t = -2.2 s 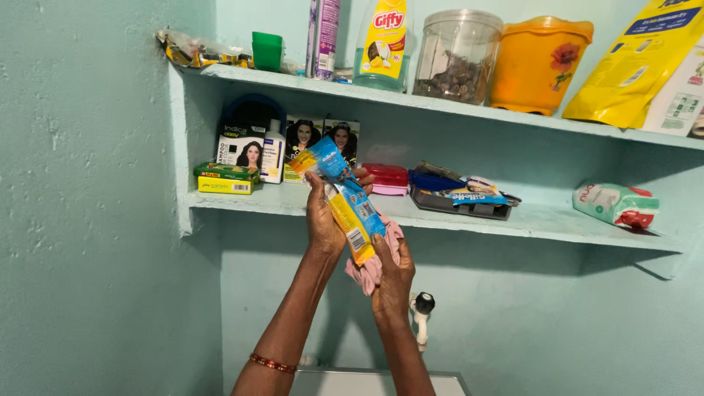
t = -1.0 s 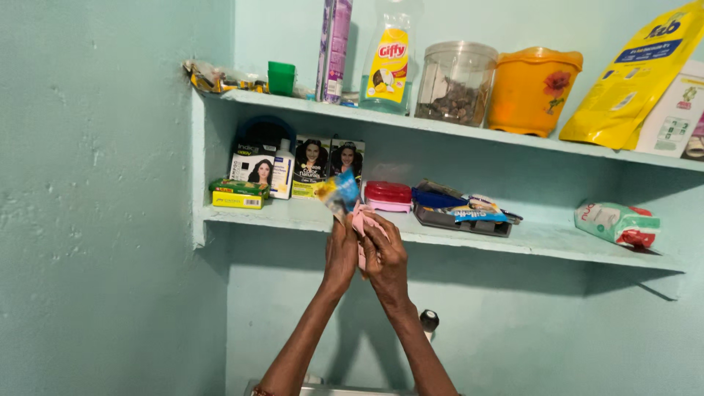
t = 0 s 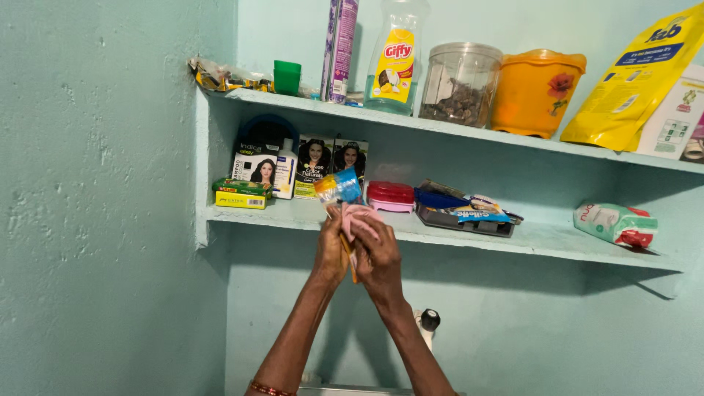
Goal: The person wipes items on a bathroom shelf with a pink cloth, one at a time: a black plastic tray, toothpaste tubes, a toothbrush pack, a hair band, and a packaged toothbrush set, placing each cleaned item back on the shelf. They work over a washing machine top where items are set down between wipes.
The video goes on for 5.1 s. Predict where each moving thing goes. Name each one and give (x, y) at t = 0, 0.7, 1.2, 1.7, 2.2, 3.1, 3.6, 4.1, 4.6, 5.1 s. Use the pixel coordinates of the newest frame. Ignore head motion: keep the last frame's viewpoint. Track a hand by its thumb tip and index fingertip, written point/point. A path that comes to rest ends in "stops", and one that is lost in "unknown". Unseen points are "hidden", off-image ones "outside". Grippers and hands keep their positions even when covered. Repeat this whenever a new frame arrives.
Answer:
blue and yellow razor packet: (341, 204) (334, 214) (331, 221) (377, 229) (458, 201) (462, 213) (472, 210) stops
pink cloth: (359, 222) (367, 266) outside hidden hidden hidden outside outside outside outside
left hand: (327, 201)/(359, 197) (321, 206)/(334, 195) (310, 209)/(328, 200) (365, 228)/(377, 222) (444, 203)/(443, 170) (473, 216)/(459, 203) (443, 252)/(429, 236) (316, 390)/(309, 386) outside outside
right hand: (352, 241)/(348, 224) (373, 248)/(382, 232) (326, 385)/(326, 376) (399, 293)/(405, 263) (501, 221)/(490, 205) (500, 206)/(489, 201) (526, 214)/(511, 214) outside/(413, 389) outside outside

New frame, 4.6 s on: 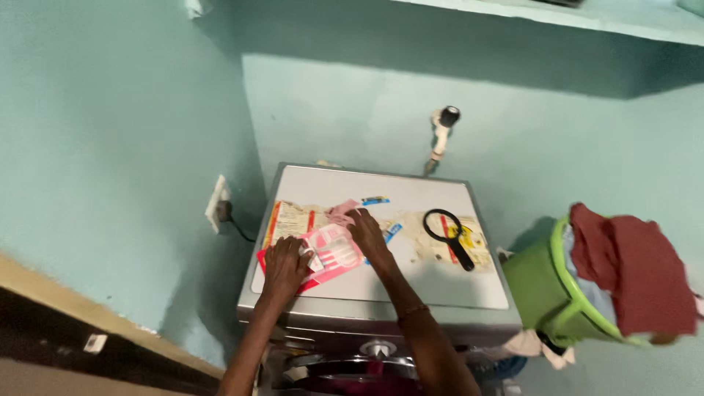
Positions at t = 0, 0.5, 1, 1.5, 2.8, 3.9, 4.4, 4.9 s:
pink cloth: (343, 212) (455, 231) (435, 213) (425, 124) (417, 24) (411, 37) (416, 32) hidden
long blue strip of razor cartridges: (388, 234) (388, 234) (410, 228) (405, 142) (372, 31) (382, 6) (410, 8) (439, 11)
left hand: (310, 253)/(301, 242) (385, 254)/(373, 234) (393, 204)/(398, 202) (407, 116)/(412, 100) outside outside outside outside
right hand: (347, 224)/(346, 213) (455, 236)/(458, 235) (445, 223)/(448, 218) (416, 133)/(427, 125) (420, 18)/(418, 7) (429, 15)/(424, 7) (405, 47)/(398, 38) (390, 157)/(393, 145)

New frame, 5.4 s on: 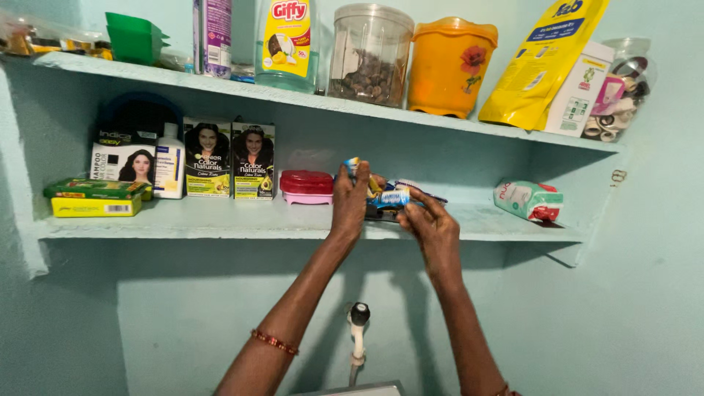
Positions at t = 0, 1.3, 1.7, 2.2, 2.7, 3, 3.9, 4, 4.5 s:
long blue strip of razor cartridges: (380, 192) (442, 198) (431, 193) (431, 194) (450, 195) (430, 195) (412, 200) (410, 203) (412, 205)
left hand: (368, 156)/(371, 166) (427, 211)/(417, 196) (407, 188)/(409, 186) (427, 201)/(426, 185) (423, 201)/(426, 193) (419, 188)/(419, 180) (414, 190)/(409, 189) (406, 194)/(407, 195) (367, 201)/(369, 191)
right hand: (405, 208)/(410, 192) (457, 201)/(462, 197) (439, 200)/(445, 194) (449, 201)/(454, 197) (464, 203)/(469, 201) (446, 200)/(449, 201) (413, 197)/(418, 191) (412, 199)/(414, 197) (435, 217)/(429, 201)

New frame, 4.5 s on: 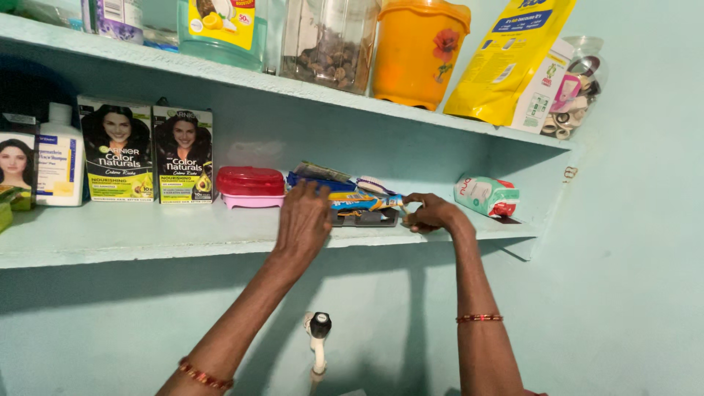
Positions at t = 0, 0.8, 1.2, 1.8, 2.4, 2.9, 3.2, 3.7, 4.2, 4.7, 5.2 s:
long blue strip of razor cartridges: (376, 204) (388, 192) (384, 203) (368, 202) (377, 202) (372, 206) (382, 214) stops
left hand: (326, 200)/(328, 188) (385, 203)/(385, 193) (384, 203)/(381, 194) (343, 201)/(332, 190) (366, 207)/(365, 194) (368, 212)/(369, 190) (325, 202)/(318, 187) (283, 258)/(276, 250) outside outside outside
right hand: (401, 217)/(394, 199) (383, 197)/(386, 183) (387, 211)/(390, 209) (385, 204)/(378, 190) (381, 204)/(378, 200) (373, 201)/(377, 201) (385, 187)/(389, 192) (371, 270)/(373, 258) outside outside outside

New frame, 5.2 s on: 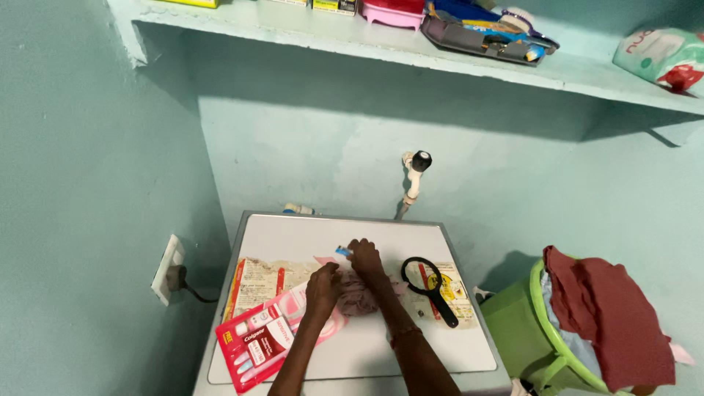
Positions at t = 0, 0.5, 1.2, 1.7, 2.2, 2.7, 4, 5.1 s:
pink cloth: (354, 293) (354, 293) (400, 186) (393, 210) (410, 188) (368, 269) hidden hidden
small blue razor cartridge pack: (345, 252) (357, 214) (406, 161) (411, 151) (414, 140) (424, 142) hidden hidden
left hand: (338, 271)/(337, 264) (359, 204)/(361, 208) (389, 177)/(399, 167) (405, 155)/(407, 149) (417, 135)/(409, 143) (429, 125)/(422, 135) (515, 42)/(498, 8) (493, 40)/(476, 7)
right hand: (345, 251)/(347, 242) (358, 247)/(365, 233) (405, 187)/(409, 176) (425, 160)/(408, 156) (413, 168)/(412, 156) (378, 220)/(369, 215) (530, 20)/(542, 15) (531, 8)/(528, 6)

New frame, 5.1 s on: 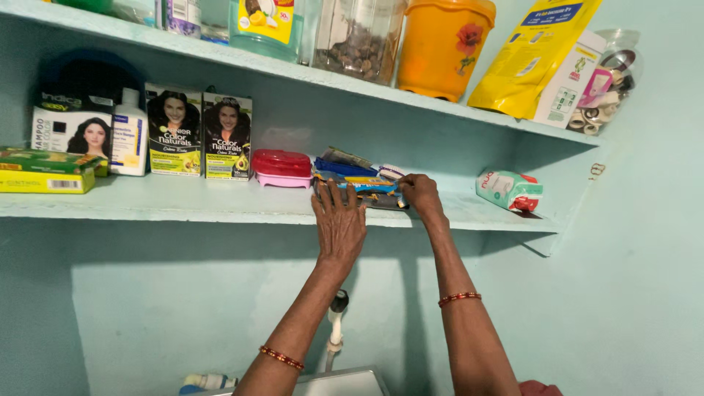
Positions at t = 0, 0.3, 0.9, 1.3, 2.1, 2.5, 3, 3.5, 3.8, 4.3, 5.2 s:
small blue razor cartridge pack: hidden hidden (393, 173) (408, 173) (395, 192) (395, 192) hidden hidden hidden hidden hidden
left hand: (368, 199)/(349, 175) (369, 201)/(350, 177) (365, 209)/(348, 188) (365, 212)/(348, 191) (365, 211)/(349, 194) (365, 209)/(348, 192) (360, 212)/(347, 192) (293, 292)/(282, 275) (238, 392)/(228, 378) outside outside
right hand: (393, 173)/(392, 171) (384, 183)/(388, 175) (384, 186)/(378, 172) (404, 166)/(403, 157) (393, 192)/(391, 183) (393, 192)/(394, 188) (398, 189)/(398, 179) (343, 359)/(338, 349) outside outside outside

